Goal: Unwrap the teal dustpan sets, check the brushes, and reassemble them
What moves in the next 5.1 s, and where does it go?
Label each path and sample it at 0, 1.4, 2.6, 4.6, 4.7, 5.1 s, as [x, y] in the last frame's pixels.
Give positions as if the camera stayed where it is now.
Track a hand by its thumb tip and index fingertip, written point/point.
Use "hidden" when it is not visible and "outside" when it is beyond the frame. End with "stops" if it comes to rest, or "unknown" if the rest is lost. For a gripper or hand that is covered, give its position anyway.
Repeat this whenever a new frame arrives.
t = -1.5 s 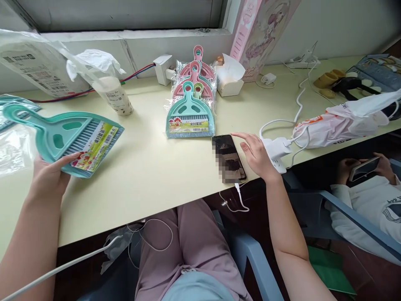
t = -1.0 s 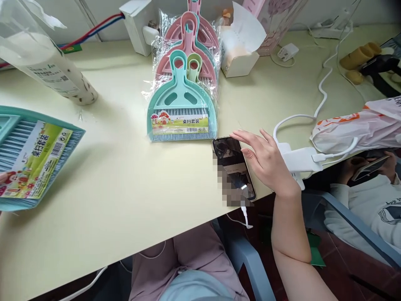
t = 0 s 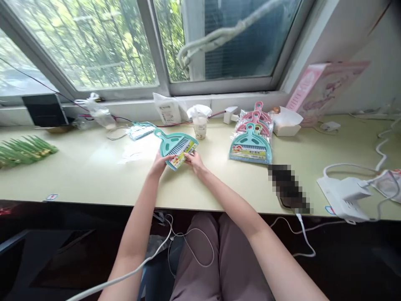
teal dustpan and brush set: [176, 148] [181, 148] [190, 135] [193, 135] stops
left hand: [177, 155]/[171, 143] [169, 142]/[172, 139] [175, 143]/[183, 141] [194, 150]/[171, 130] [193, 149]/[167, 130] [192, 150]/[176, 132]
right hand: [182, 153]/[186, 150] [186, 151]/[189, 147] [195, 144]/[199, 143] [203, 139]/[202, 141] [201, 138]/[201, 141] [196, 142]/[200, 141]

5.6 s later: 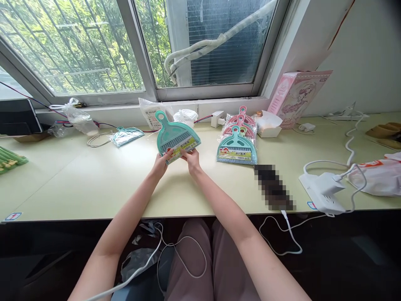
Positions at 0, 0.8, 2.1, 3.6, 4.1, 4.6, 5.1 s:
teal dustpan and brush set: [175, 138] [161, 136] [177, 145] [177, 136] [173, 134] [184, 146] [235, 149]
left hand: [173, 149]/[174, 146] [160, 149]/[160, 146] [173, 157]/[171, 153] [168, 170]/[172, 150] [161, 144]/[162, 145] [170, 156]/[174, 158] [149, 146]/[158, 146]
right hand: [180, 149]/[186, 147] [182, 151]/[175, 144] [195, 138]/[195, 131] [189, 143]/[192, 143] [188, 144]/[188, 141] [194, 153]/[198, 150] [248, 154]/[255, 144]

